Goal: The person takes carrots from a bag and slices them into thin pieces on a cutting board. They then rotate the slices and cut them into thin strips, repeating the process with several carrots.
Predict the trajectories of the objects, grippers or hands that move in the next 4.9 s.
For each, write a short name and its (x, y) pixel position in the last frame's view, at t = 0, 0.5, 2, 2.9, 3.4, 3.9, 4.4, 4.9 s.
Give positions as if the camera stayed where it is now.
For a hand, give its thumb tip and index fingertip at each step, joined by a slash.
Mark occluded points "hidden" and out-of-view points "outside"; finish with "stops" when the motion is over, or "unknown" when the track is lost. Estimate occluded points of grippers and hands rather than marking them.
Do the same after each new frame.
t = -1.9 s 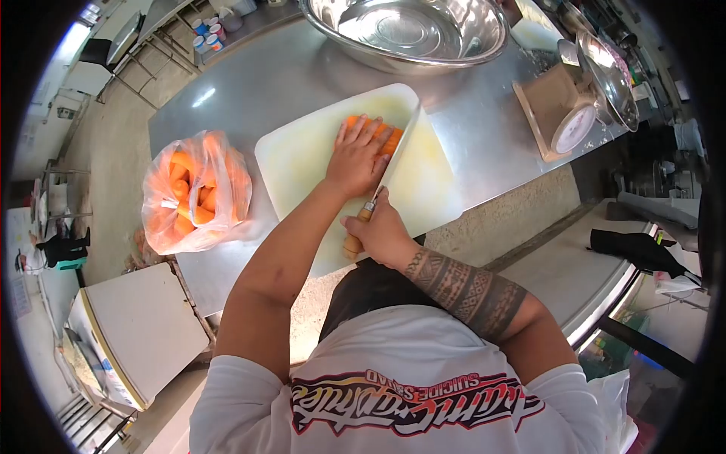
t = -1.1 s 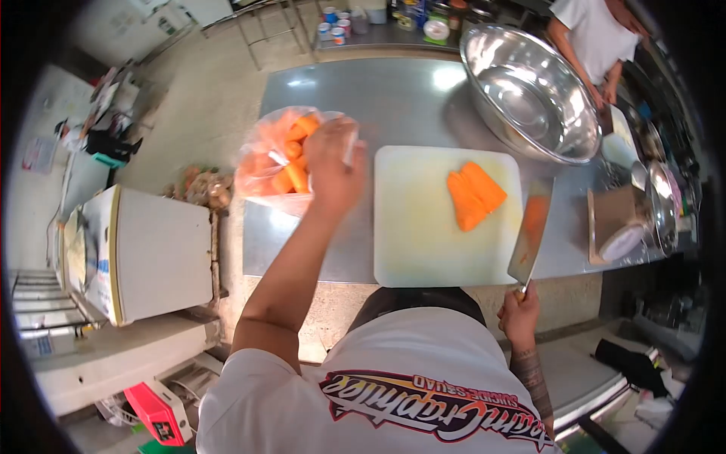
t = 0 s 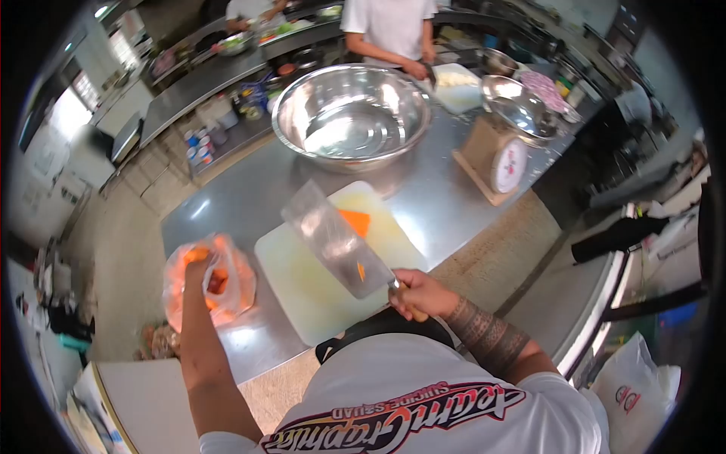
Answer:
cleaver with wooden handle: (340, 244) (437, 197) (363, 254) (340, 263) (336, 257) (332, 253) (341, 259) (317, 265)
long peeled carrot: (197, 254) (170, 264) (304, 285) (314, 260) (318, 260) (318, 258) (318, 259) (306, 269)
left hand: (214, 252)/(208, 259) (164, 256)/(172, 255) (310, 289)/(291, 285) (327, 268)/(305, 260) (327, 265)/(321, 257) (327, 265)/(321, 255) (325, 265)/(320, 255) (317, 276)/(311, 268)
right hand: (394, 299)/(378, 290) (453, 263)/(443, 243) (394, 314)/(381, 291) (382, 292)/(377, 274) (380, 285)/(382, 277) (379, 283)/(383, 276) (386, 287)/(391, 279) (355, 298)/(359, 291)

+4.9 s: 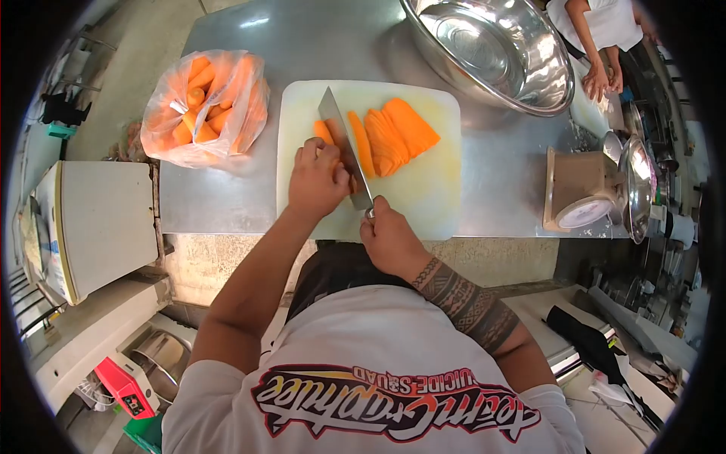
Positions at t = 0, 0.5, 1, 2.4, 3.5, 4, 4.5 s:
cleaver with wooden handle: (348, 155) (368, 161) (346, 140) (343, 145) (343, 152) (341, 159) (349, 168)
long peeled carrot: (332, 151) (346, 159) (345, 155) (350, 150) (353, 152) (356, 155) (358, 157)
left hand: (339, 166)/(338, 153) (349, 192)/(346, 151) (348, 191)/(342, 153) (349, 193)/(343, 163) (349, 194)/(340, 169) (347, 188)/(341, 171) (350, 192)/(342, 179)
right hand: (366, 222)/(376, 216) (394, 225)/(405, 221) (370, 204)/(380, 196) (376, 212)/(385, 206) (377, 215)/(385, 209) (378, 227)/(387, 220) (383, 237)/(392, 230)

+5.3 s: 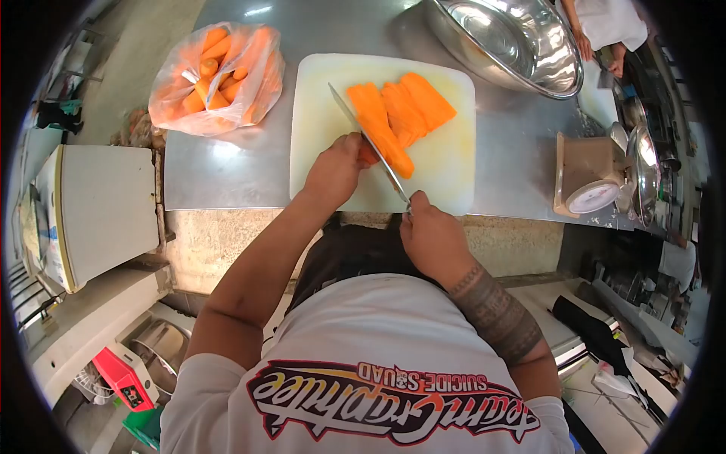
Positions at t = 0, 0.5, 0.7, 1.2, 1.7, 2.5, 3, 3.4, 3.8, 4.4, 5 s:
cleaver with wooden handle: (372, 146) (370, 152) (370, 159) (371, 163) (467, 183) (426, 153) (431, 151) (447, 139) (453, 138) (457, 155) (467, 153)
left hand: (362, 163)/(358, 153) (361, 163)/(357, 158) (361, 162)/(358, 158) (358, 161)/(354, 158) (366, 138)/(367, 117) (396, 134)/(400, 111) (373, 80)/(369, 64) (383, 103)/(382, 83) (394, 145)/(394, 110) (413, 183)/(411, 153) (415, 176)/(415, 162)
right hand: (408, 219)/(418, 214) (405, 226)/(415, 219) (402, 229)/(411, 223) (400, 231)/(410, 226) (446, 248)/(460, 229) (360, 186)/(383, 172) (379, 189)/(400, 170) (396, 172)/(414, 156) (404, 169)/(421, 153) (431, 219)/(443, 192) (457, 222)/(461, 192)

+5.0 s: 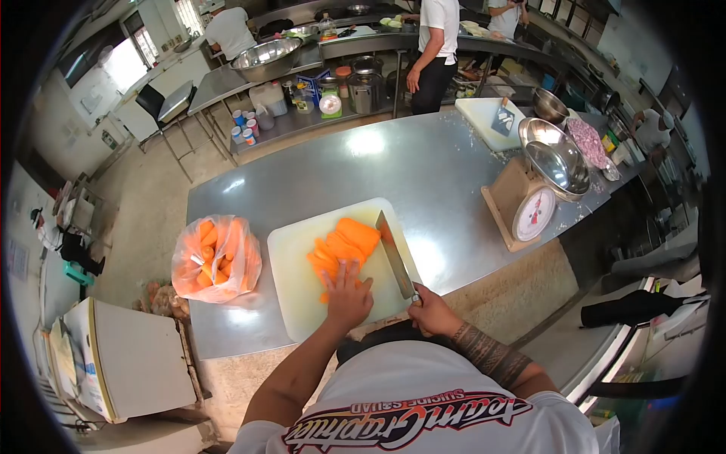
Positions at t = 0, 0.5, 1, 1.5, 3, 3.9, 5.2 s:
cleaver with wooden handle: (396, 258) (397, 252) (400, 254) (401, 255) (405, 259) (403, 263) (311, 307)
left hand: (368, 291)/(364, 282) (362, 285)/(352, 275) (359, 284)/(345, 257) (346, 268)/(330, 243) (375, 248)/(379, 232) (216, 268)/(211, 265) (285, 310)/(284, 306)
right hand: (409, 310)/(408, 287) (416, 302)/(411, 286) (420, 299)/(415, 283) (421, 301)/(416, 283) (403, 312)/(410, 289) (407, 316)/(411, 300) (355, 343)/(348, 325)

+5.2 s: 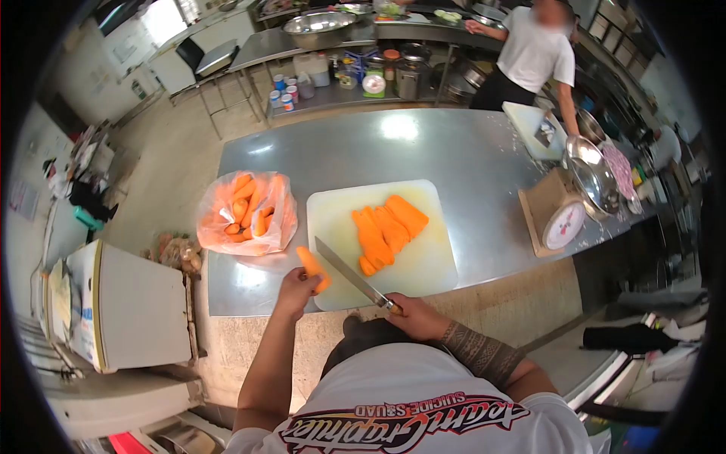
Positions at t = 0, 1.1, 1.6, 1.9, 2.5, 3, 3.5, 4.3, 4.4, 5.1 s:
cleaver with wooden handle: (349, 275) (348, 257) (397, 227) (430, 248) (439, 251) (439, 249) (441, 248) (443, 249) stops
short peeled carrot: (313, 268) (336, 263) (331, 255) stops
left hand: (320, 274)/(317, 271) (340, 271)/(322, 256) (363, 280)/(370, 263) (359, 277)/(371, 267) (366, 272)/(369, 269) (364, 262)/(366, 259) (368, 277)/(370, 271) (370, 271)/(375, 257) (369, 273)/(375, 258) (368, 275)/(374, 252)
right hand: (388, 318)/(384, 299) (376, 302)/(380, 287) (410, 289)/(419, 273) (434, 305)/(442, 290) (442, 307)/(450, 291) stops

